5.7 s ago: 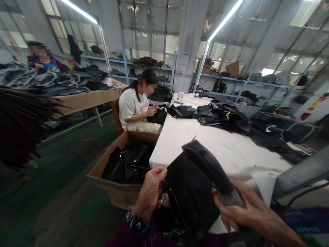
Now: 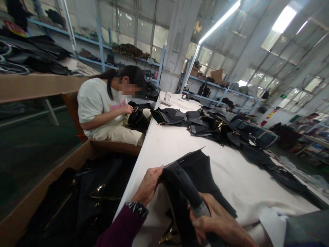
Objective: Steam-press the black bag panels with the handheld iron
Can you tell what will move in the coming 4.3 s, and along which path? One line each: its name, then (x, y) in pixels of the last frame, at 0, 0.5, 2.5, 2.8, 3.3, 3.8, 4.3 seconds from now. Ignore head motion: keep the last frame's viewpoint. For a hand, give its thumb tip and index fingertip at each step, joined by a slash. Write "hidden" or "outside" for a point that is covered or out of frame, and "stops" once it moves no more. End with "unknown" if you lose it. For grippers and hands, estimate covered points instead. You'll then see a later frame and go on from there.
black and grey handheld iron: (188, 191) (190, 197) (238, 198) (216, 178) (252, 186) (230, 199) (226, 188)
black bag panel with gold zipper: (195, 189) (195, 189) (192, 192) (189, 183) (191, 189) (186, 189) (185, 189)
left hand: (167, 166)/(170, 175) (165, 165)/(168, 173) (191, 157)/(192, 159) (194, 157)/(197, 159) (192, 174)/(197, 173) (193, 186)/(194, 188) (194, 188)/(195, 191)
right hand: (193, 224)/(188, 211) (202, 237)/(193, 216) (243, 231)/(237, 218) (217, 199)/(214, 192) (246, 199)/(244, 196) (232, 213)/(227, 207) (223, 195)/(221, 193)

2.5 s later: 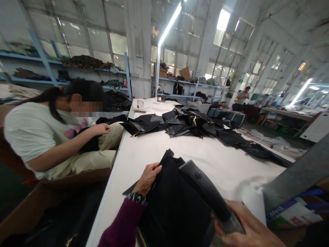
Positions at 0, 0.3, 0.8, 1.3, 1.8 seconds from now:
black and grey handheld iron: (212, 197) (189, 183) (221, 179) (209, 198) (203, 188)
black bag panel with gold zipper: (172, 206) (165, 197) (174, 199) (168, 202) (168, 202)
left hand: (164, 166)/(168, 166) (166, 166)/(171, 165) (172, 182)/(178, 179) (175, 196)/(178, 197) (177, 197)/(179, 199)
right hand: (220, 236)/(214, 221) (192, 209)/(189, 200) (218, 197)/(217, 192) (212, 214)/(208, 208) (201, 197)/(200, 195)

